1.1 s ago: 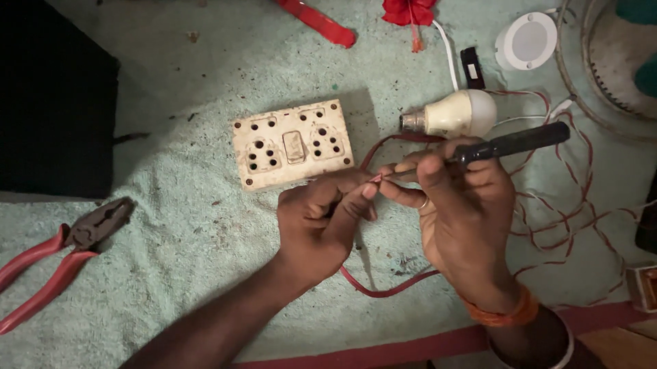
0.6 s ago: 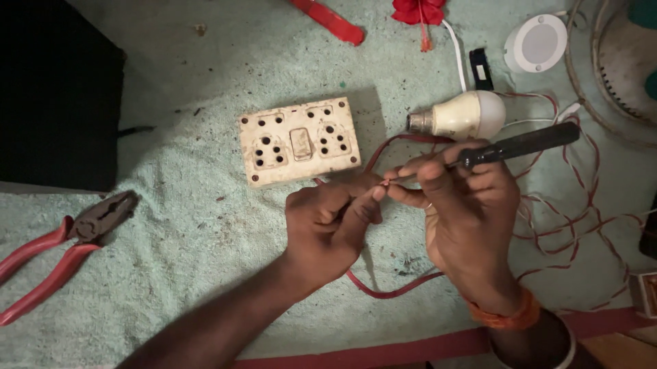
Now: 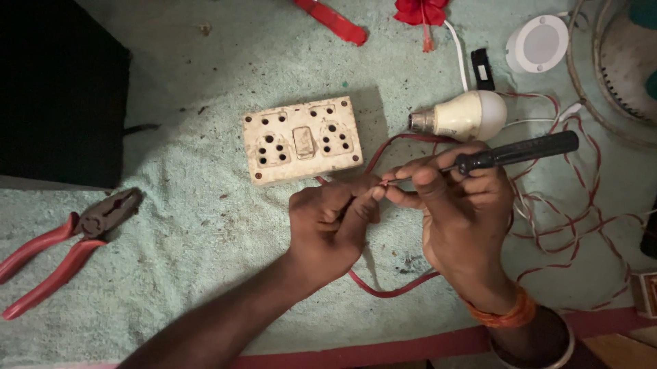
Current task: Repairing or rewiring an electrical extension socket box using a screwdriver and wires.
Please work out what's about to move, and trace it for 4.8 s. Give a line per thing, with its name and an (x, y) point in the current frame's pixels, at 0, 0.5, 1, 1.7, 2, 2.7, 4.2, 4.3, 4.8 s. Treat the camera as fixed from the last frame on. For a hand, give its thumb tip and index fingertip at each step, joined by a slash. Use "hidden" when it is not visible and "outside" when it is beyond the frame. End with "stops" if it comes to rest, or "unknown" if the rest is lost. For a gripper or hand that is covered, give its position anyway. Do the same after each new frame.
black-handled screwdriver: (489, 158) (487, 154) (480, 154) (480, 159) (482, 154) (509, 154) (457, 156) (481, 135) (534, 167)
red electrical cable: (358, 282) (356, 283) (358, 283) (357, 282) (355, 278) (352, 280) (349, 292) (346, 297) (359, 292)
left hand: (375, 192)/(379, 195) (376, 192)/(373, 207) (377, 193)/(378, 198) (375, 195)/(376, 205) (377, 189)/(383, 181) (362, 191)/(366, 232) (393, 208)/(409, 218) (392, 208)/(410, 219) (392, 207)/(403, 203)
right hand: (420, 171)/(428, 163) (421, 168)/(429, 164) (420, 169)/(427, 159) (411, 173)/(421, 168) (422, 165)/(428, 162) (464, 173)/(450, 161) (428, 182)/(429, 172) (456, 161)/(444, 157) (490, 174)/(483, 142)

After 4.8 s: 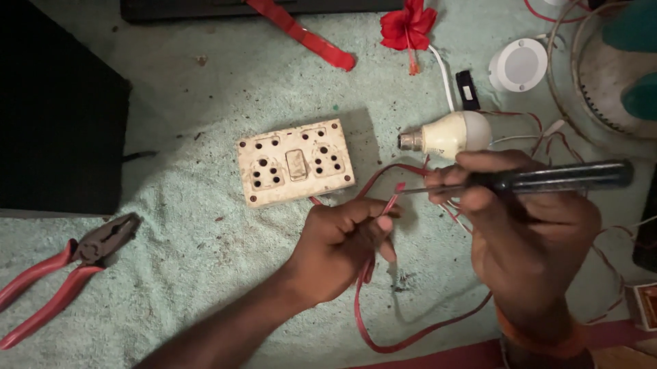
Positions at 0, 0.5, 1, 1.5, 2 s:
black-handled screwdriver: (515, 181) (478, 174) (499, 170) (458, 174) (439, 180)
red electrical cable: (357, 305) (367, 321) (365, 318) (368, 315) (361, 314)
left hand: (388, 222)/(399, 217) (393, 253)/(380, 251) (369, 244)/(377, 227) (374, 231)/(360, 243) (364, 223)/(349, 236)
right hand: (474, 189)/(468, 159) (435, 184)/(440, 159) (448, 178)/(457, 155) (419, 184)/(430, 164) (404, 189)/(416, 173)

